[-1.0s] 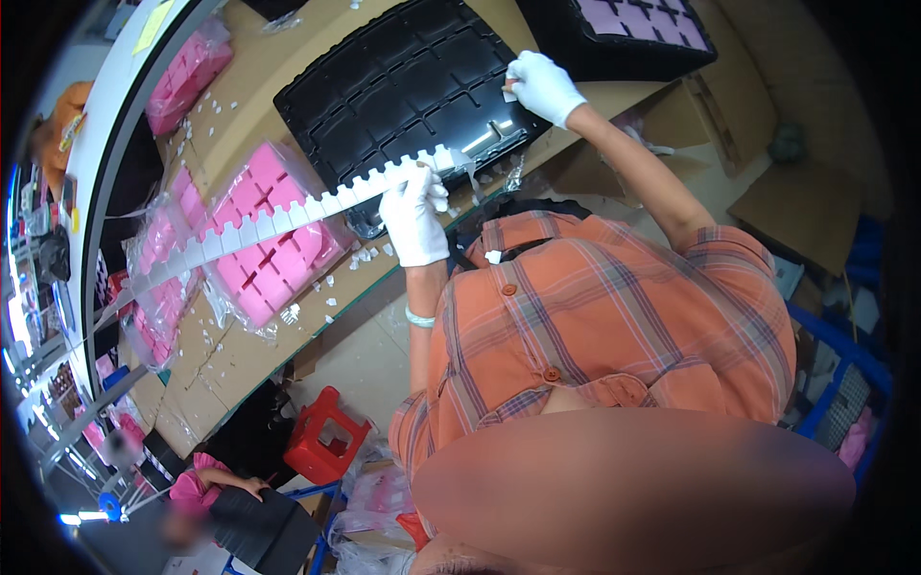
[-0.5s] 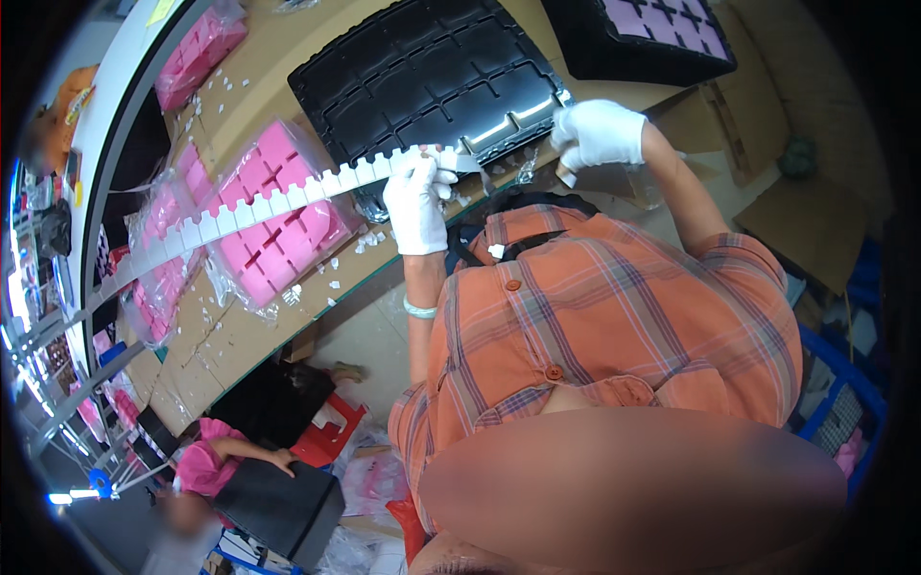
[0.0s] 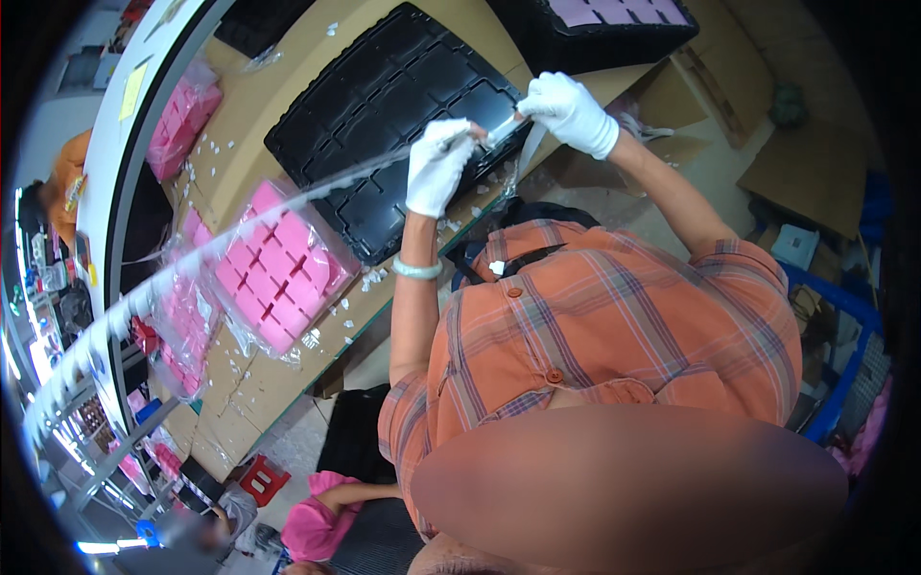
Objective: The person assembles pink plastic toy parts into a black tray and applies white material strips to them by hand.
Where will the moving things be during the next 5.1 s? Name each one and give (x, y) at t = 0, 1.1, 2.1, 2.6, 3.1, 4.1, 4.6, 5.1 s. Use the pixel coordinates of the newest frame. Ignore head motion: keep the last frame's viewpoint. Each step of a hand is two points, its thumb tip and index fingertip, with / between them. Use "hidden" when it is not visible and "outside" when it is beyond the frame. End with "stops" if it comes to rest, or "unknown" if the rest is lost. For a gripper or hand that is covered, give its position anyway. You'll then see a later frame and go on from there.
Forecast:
white notched tape strip: (273, 213) (281, 183) (288, 188) (268, 172) (260, 289) (205, 328) stops
left hand: (470, 140)/(476, 138) (473, 121)/(487, 120) (439, 134)/(442, 132) (441, 155)/(448, 153) (353, 235)/(355, 229) (273, 217)/(269, 217) (269, 205)/(266, 204) (241, 263)/(233, 270)
right hand: (526, 116)/(522, 117) (521, 97)/(505, 100) (514, 97)/(509, 94) (435, 88)/(439, 83) (412, 25)/(418, 22) (448, 100)/(465, 100) (265, 207)/(282, 196) (288, 197)/(284, 181)

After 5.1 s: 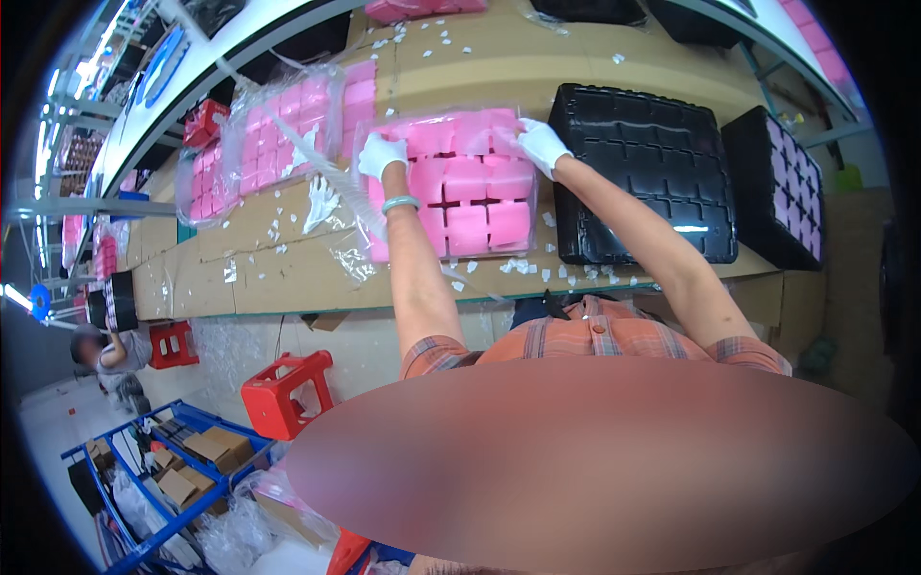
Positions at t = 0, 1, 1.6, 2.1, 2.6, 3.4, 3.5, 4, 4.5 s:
black plastic tray: (643, 170) (643, 170) (643, 170) (643, 170) (643, 170) (643, 170) (643, 181) (667, 163) (777, 176)
pink foam sheet with cross slots: (449, 180) (704, 234) (644, 181) (648, 179) (656, 176) (670, 183) (664, 183) (700, 173) (790, 185)
left hand: (400, 143)/(383, 142) (616, 145)/(611, 144) (577, 111)/(565, 104) (572, 109)/(564, 105) (608, 138)/(594, 115) (604, 260)/(601, 235) (569, 250)/(561, 232) (595, 238)/(591, 225) (753, 192)/(747, 183)
right hand: (516, 138)/(515, 122) (756, 181)/(752, 173) (702, 131)/(707, 127) (703, 128)/(711, 117) (695, 147)/(702, 136) (727, 246)/(728, 230) (738, 250)/(738, 239) (758, 259)/(754, 255) (818, 244)/(814, 247)

